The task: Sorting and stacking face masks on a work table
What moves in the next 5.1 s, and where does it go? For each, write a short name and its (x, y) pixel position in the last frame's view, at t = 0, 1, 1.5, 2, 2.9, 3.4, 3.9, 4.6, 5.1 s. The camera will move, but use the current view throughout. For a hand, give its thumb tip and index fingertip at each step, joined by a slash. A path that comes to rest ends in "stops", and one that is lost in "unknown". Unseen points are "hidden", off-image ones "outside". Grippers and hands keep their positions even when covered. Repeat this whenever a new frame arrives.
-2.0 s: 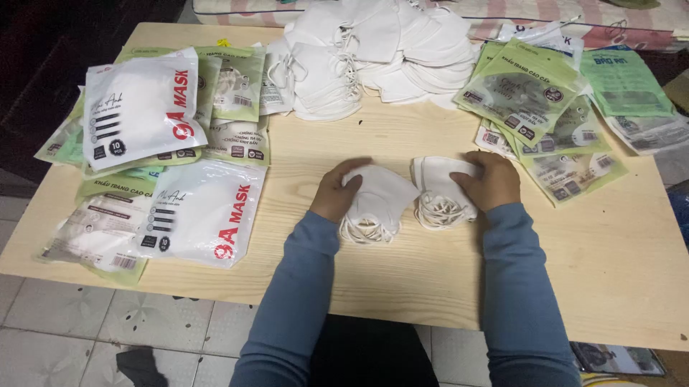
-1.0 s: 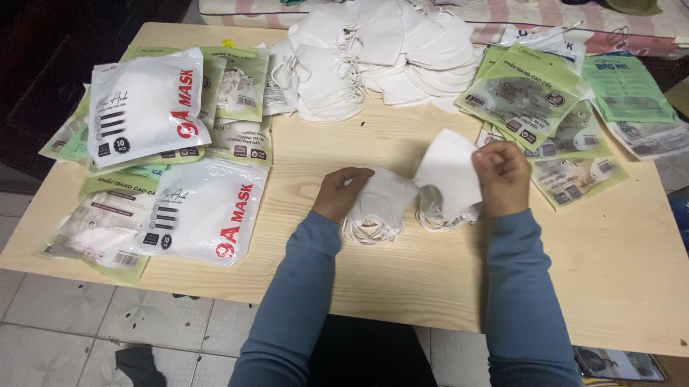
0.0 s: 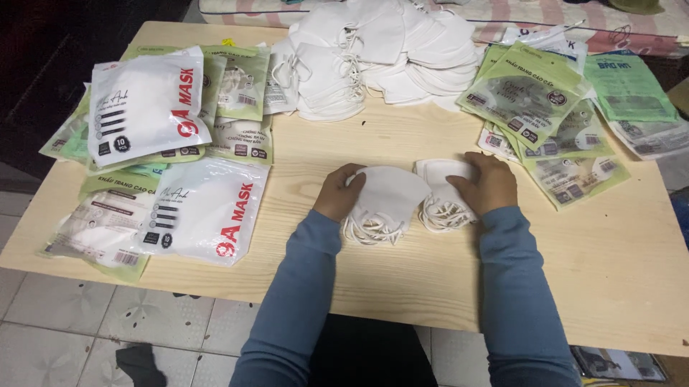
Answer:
white face mask: (444, 183) (392, 201) (384, 196) (392, 189) hidden hidden hidden hidden hidden
white face mask: hidden (459, 186) (459, 186) (448, 179) (400, 196) (398, 198) (402, 192) (404, 189) hidden
white face mask: hidden hidden hidden hidden hidden (435, 177) (444, 180) (466, 157) (395, 197)
left hand: (365, 176)/(373, 170) (383, 177)/(378, 174) (366, 175)/(365, 165) (366, 170)/(374, 162) (371, 175)/(380, 168) stops
right hand: (450, 177)/(467, 154) (409, 184)/(414, 172) (451, 183)/(467, 158) (455, 182)/(469, 162) (416, 180)/(424, 173) (451, 167)/(455, 157) (453, 180)/(468, 158) (499, 143)/(506, 141) (421, 177)/(422, 173)

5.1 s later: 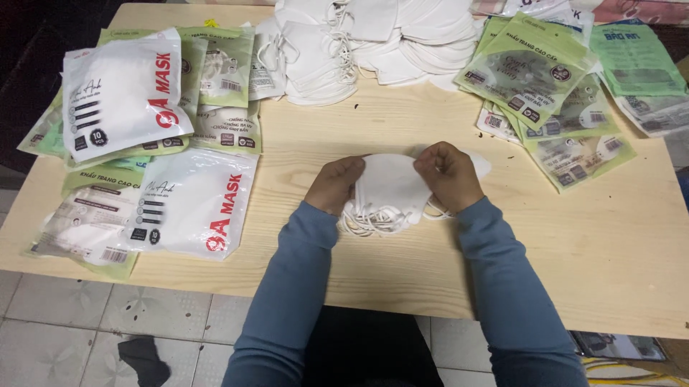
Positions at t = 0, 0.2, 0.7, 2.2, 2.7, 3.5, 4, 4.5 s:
white face mask: (479, 167) (479, 167) (479, 167) (408, 191) (413, 189) (409, 189) hidden hidden
white face mask: hidden hidden hidden (488, 172) (488, 172) (497, 146) (406, 186) (406, 189)
right hand: (417, 164)/(419, 160) (414, 163)/(416, 160) (450, 168)/(464, 143) (413, 166)/(415, 162) (453, 155)/(466, 138) (508, 125)/(514, 124) (420, 162)/(423, 155) (432, 151)/(435, 146)

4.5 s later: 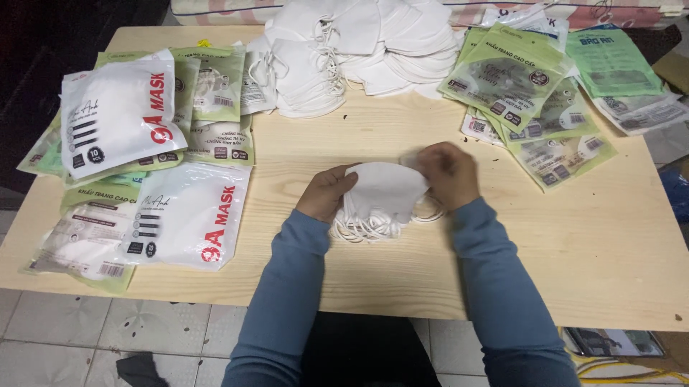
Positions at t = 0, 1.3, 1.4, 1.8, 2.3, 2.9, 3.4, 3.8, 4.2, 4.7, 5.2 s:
white face mask: (412, 162) (424, 171) (404, 185) (384, 191) (387, 191) (386, 191) (386, 191) (380, 190) hidden hidden hidden
white face mask: hidden hidden hidden (469, 174) (469, 174) (433, 172) (457, 151) (439, 166) (387, 189) (383, 190) (404, 163)
right hand: (417, 156)/(420, 152) (441, 149)/(447, 140) (425, 164)/(425, 156) (410, 171)/(410, 166) (443, 159)/(446, 152) (440, 176)/(460, 153) (469, 139)/(493, 125) (447, 150)/(456, 138) (397, 174)/(404, 156) (394, 175)/(401, 158) (442, 146)/(442, 143)

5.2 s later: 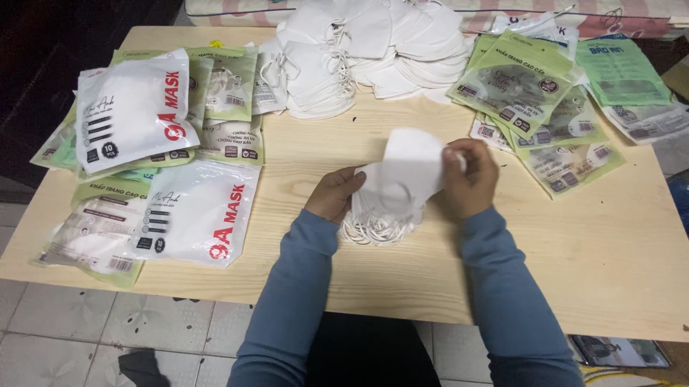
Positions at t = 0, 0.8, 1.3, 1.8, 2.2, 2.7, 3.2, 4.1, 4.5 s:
stack of white face masks: (379, 206) (367, 184) (332, 155) (438, 193) (438, 193) hidden hidden hidden hidden
white face mask: (411, 167) (364, 158) hidden hidden hidden hidden hidden hidden hidden
white face mask: hidden hidden hidden (441, 180) (441, 180) (390, 189) (365, 178) (364, 177) hidden
white face mask: hidden hidden hidden hidden hidden hidden (427, 182) (431, 172) (386, 190)
left hand: (366, 173)/(373, 167) (331, 153)/(335, 138) (308, 156)/(301, 133) (364, 182)/(368, 168) (362, 183)/(369, 172) (356, 156)/(364, 163) (345, 163)/(345, 159) (339, 160)/(347, 155) (353, 163)/(366, 166)
right hand: (449, 150)/(450, 148) (433, 152)/(435, 153) (344, 216)/(348, 201) (464, 154)/(468, 147) (452, 174)/(463, 156) (408, 171)/(416, 160) (436, 157)/(444, 146) (453, 151)/(460, 143) (411, 168)/(414, 162)

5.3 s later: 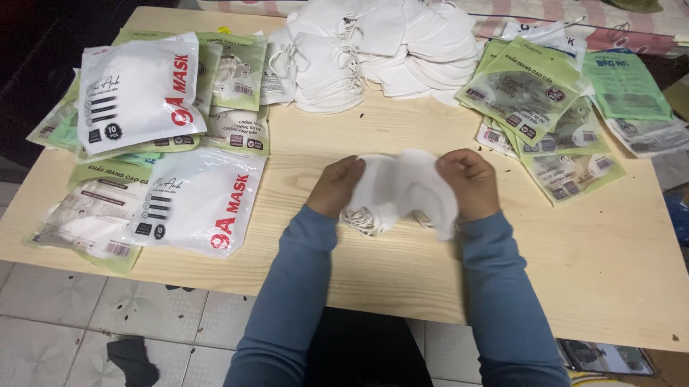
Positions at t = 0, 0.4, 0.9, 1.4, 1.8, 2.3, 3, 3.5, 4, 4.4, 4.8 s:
white face mask: (426, 190) (390, 194) (372, 169) (378, 175) (373, 174) (371, 174) hidden hidden hidden hidden hidden
white face mask: hidden (454, 183) (454, 183) (454, 183) (433, 184) (441, 172) (371, 184) (354, 188) (360, 196) (370, 171) (380, 168)
left hand: (361, 162)/(370, 160) (377, 167)/(387, 166) (345, 150)/(352, 143) (352, 155)/(358, 147) (350, 154)/(356, 147) (348, 154)/(354, 150) (373, 164)/(384, 161) (378, 170)/(384, 162) (375, 171)/(383, 164) (351, 155)/(358, 147) (351, 155)/(359, 147)
right hand: (437, 161)/(439, 158) (407, 169)/(411, 168) (445, 181)/(466, 152) (447, 181)/(465, 166) (453, 178)/(461, 168) (476, 154)/(485, 154) (411, 175)/(420, 161) (405, 175)/(412, 159) (402, 177)/(410, 157) (462, 155)/(467, 147) (447, 180)/(459, 166)

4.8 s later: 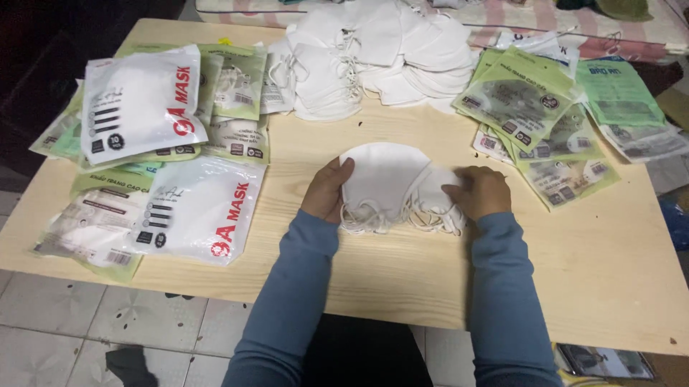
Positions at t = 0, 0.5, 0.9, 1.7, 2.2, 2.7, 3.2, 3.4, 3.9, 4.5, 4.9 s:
white face mask: (382, 177) (384, 186) (377, 192) hidden hidden hidden hidden hidden hidden hidden hidden
white face mask: (439, 190) (446, 185) (429, 192) (395, 201) (370, 165) (381, 178) (375, 180) hidden hidden hidden hidden
white face mask: hidden hidden hidden (478, 198) (478, 198) (442, 188) (456, 184) (401, 197) (396, 200) (372, 167) (376, 174)
white face mask: hidden hidden hidden hidden hidden hidden hidden (431, 159) (431, 159) (435, 182) (467, 153)
left hand: (352, 162)/(359, 154) (361, 169)/(365, 161) (372, 174)/(379, 168) (380, 176)/(388, 165) (338, 155)/(345, 149) (354, 161)/(359, 152) (353, 162)/(360, 152) (370, 166)/(383, 156) (381, 170)/(392, 162) (339, 150)/(338, 135) (353, 160)/(351, 143)
right hand: (446, 186)/(458, 173) (465, 174)/(472, 165) (446, 170)/(452, 160) (407, 185)/(413, 175) (441, 181)/(460, 164) (455, 177)/(464, 171) (476, 158)/(479, 152) (429, 174)/(435, 163) (409, 176)/(415, 167) (448, 185)/(464, 172) (483, 148)/(494, 146)

